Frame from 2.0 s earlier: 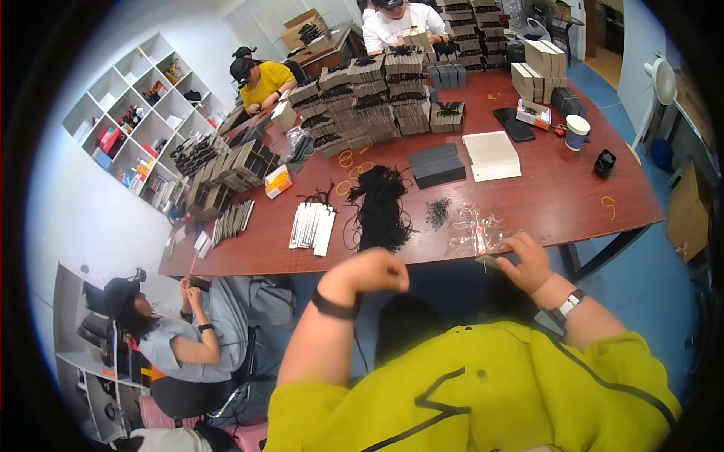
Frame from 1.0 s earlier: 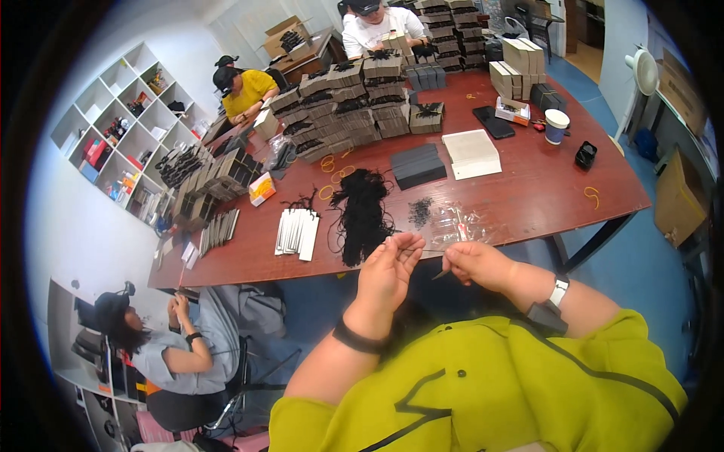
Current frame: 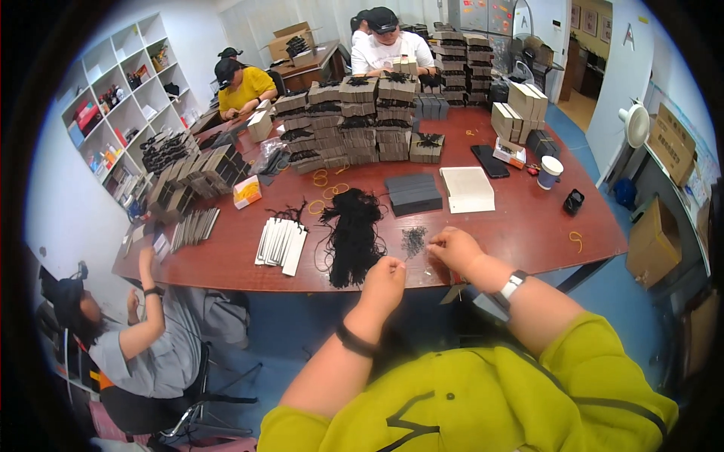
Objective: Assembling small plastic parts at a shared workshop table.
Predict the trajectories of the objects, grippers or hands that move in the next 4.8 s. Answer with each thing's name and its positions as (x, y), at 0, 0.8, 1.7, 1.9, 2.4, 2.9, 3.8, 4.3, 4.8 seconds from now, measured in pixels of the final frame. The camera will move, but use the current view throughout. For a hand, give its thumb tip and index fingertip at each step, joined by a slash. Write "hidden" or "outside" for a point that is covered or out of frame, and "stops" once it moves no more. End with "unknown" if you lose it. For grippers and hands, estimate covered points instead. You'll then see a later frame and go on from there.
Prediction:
black string: (414, 254) (428, 267) (423, 268) (423, 267) (427, 274) (449, 246) (442, 294) (444, 286) (446, 296)
left hand: (404, 264)/(400, 266) (425, 273)/(420, 275) (421, 271)/(417, 270) (418, 270)/(418, 269) (428, 273)/(433, 281) (390, 260)/(388, 265) (439, 301)/(438, 280) (432, 291)/(428, 274) (439, 299)/(442, 292)
right hand: (429, 249)/(434, 246) (430, 258)/(432, 254) (430, 270)/(437, 265) (430, 273)/(434, 268) (433, 271)/(424, 273) (504, 229)/(501, 235) (443, 295)/(447, 300) (450, 294)/(454, 297) (448, 301)/(447, 306)

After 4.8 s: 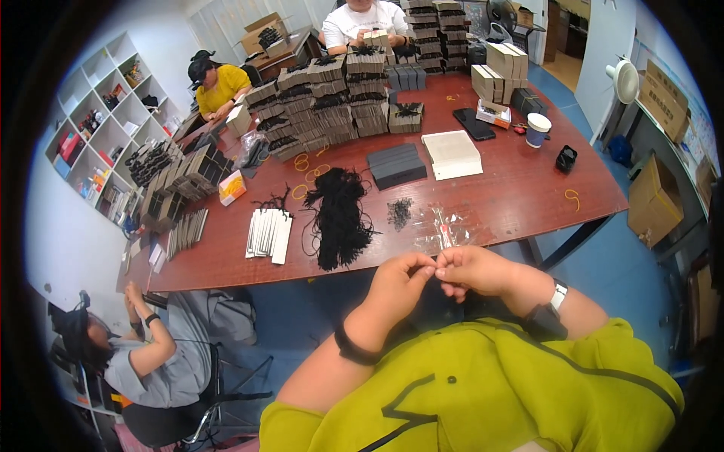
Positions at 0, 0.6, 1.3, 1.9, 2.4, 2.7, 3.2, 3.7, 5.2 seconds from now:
black string: (437, 268) (424, 258) (424, 265) (416, 253) (418, 254) (431, 271) (424, 262) (426, 249) (440, 268)
left hand: (431, 271)/(433, 264) (413, 258)/(415, 256) (420, 273)/(420, 253) (404, 249)/(406, 250) (418, 259)/(414, 254) (425, 273)/(425, 266) (425, 267)/(423, 262) (421, 261)/(415, 253) (415, 266)/(413, 269)
right hand: (439, 273)/(439, 278) (433, 264)/(432, 260) (430, 266)/(431, 264) (419, 262)/(417, 254) (428, 254)/(426, 254) (438, 275)/(439, 270) (434, 272)/(433, 264) (434, 248)/(429, 251) (456, 266)/(458, 265)

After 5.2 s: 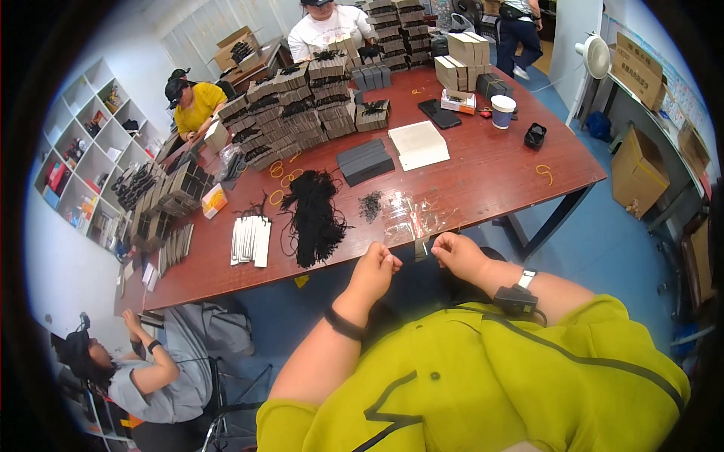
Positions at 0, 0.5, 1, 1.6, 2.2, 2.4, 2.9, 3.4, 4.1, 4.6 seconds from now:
white and black tag pair: (421, 251) (421, 263) (412, 287) (421, 283) (418, 271) (417, 266) (413, 253) (275, 218) (266, 246) (266, 246)
black string: (416, 255) (409, 263) (418, 270) hidden hidden hidden (443, 220) (268, 199) hidden hidden
black paper tag: hidden hidden hidden hidden hidden hidden hidden hidden (359, 179) (381, 187)
left hand: (391, 255)/(390, 259) (385, 272)/(383, 273) (405, 286)/(401, 289) (411, 282)/(409, 284) (414, 266)/(412, 262) (423, 275)/(419, 258) (420, 270)/(409, 240) (279, 232)/(275, 224) (351, 195)/(351, 183) (354, 192)/(354, 188)
right hand: (432, 251)/(435, 250) (433, 257)/(434, 252) (426, 260)/(422, 264) (437, 253)/(439, 261) (418, 269)/(409, 269) (422, 266)/(423, 275) (462, 194)/(461, 204) (449, 182)/(448, 181) (434, 178)/(432, 169) (433, 182)/(428, 171)

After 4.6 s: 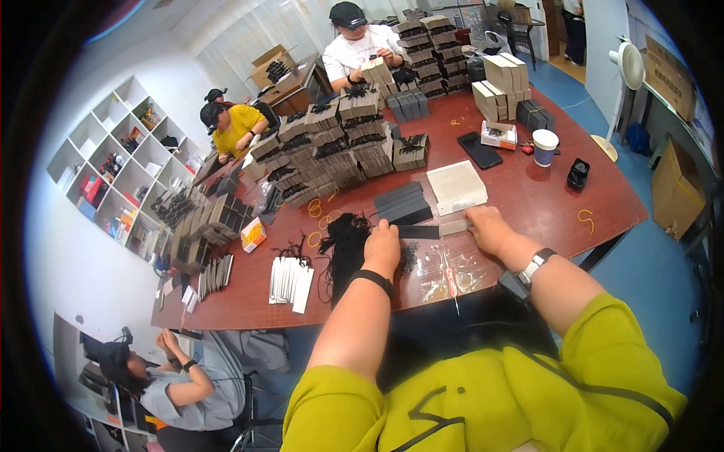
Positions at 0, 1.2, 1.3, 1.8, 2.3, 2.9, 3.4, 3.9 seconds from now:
white paper tag: (455, 227) (444, 324) (445, 330) (455, 336) (459, 337) (462, 304) stops
black paper tag: (419, 232) (439, 314) (442, 320) hidden hidden (467, 294) (468, 302) hidden
left hand: (391, 237)/(391, 231) (431, 325)/(440, 316) (433, 328)/(442, 318) (442, 332)/(449, 326) (446, 331)/(450, 326) (422, 314)/(420, 310) (381, 273)/(379, 270) (371, 268)/(371, 266)
right hand: (472, 228)/(466, 217) (454, 336)/(442, 310) (454, 345)/(444, 316) (464, 349)/(453, 325) (463, 347)/(455, 327) (467, 312)/(463, 297) (463, 309)/(467, 288) (430, 271)/(431, 261)

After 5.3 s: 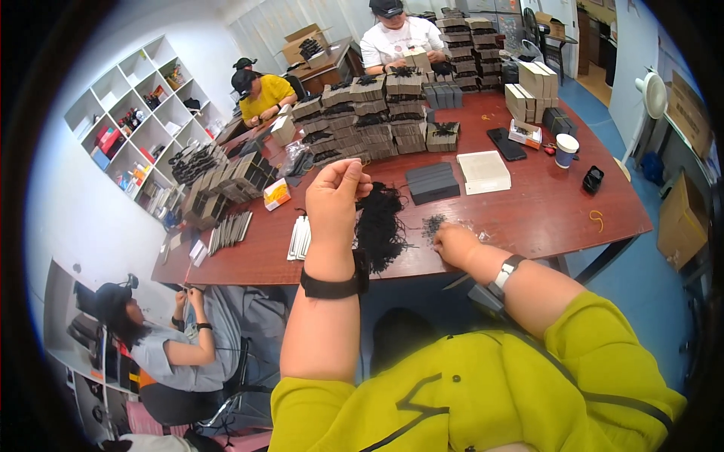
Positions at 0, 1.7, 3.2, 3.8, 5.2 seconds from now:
black string: (369, 186) (424, 239) (436, 246) (467, 239) (450, 265)
left hand: (357, 166)/(360, 165) (421, 247)/(411, 234) (433, 248)/(435, 246) (420, 257)/(421, 254) (446, 270)/(448, 251)
right hand: (436, 247)/(436, 244) (431, 239)/(441, 235) (439, 248)/(434, 251) (512, 204)/(512, 204) (455, 268)/(457, 269)

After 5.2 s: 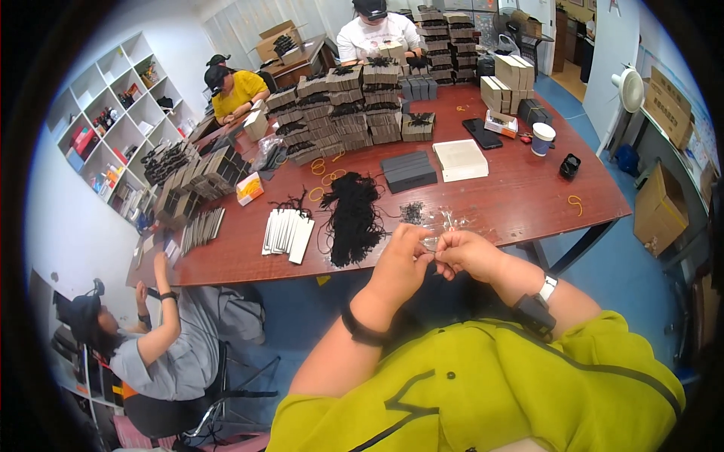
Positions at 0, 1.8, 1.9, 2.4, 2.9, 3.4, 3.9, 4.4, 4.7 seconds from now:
black string: (432, 251) (424, 241) (421, 238) (425, 241) (432, 238) (428, 241) (429, 234) (429, 236) (437, 242)
left hand: (428, 256)/(429, 236) (418, 245)/(423, 245) (411, 237)/(414, 234) (424, 246)/(425, 246) (421, 242)/(424, 236) (421, 245)/(421, 247) (418, 238)/(419, 238) (423, 240)/(423, 240) (415, 241)/(417, 243)
right hand: (437, 253)/(439, 255) (427, 248)/(426, 242) (421, 249)/(417, 243) (432, 235)/(429, 237) (437, 244)/(437, 241) (434, 242)/(432, 244) (434, 242)/(431, 238) (438, 233)/(429, 232) (435, 246)/(435, 233)

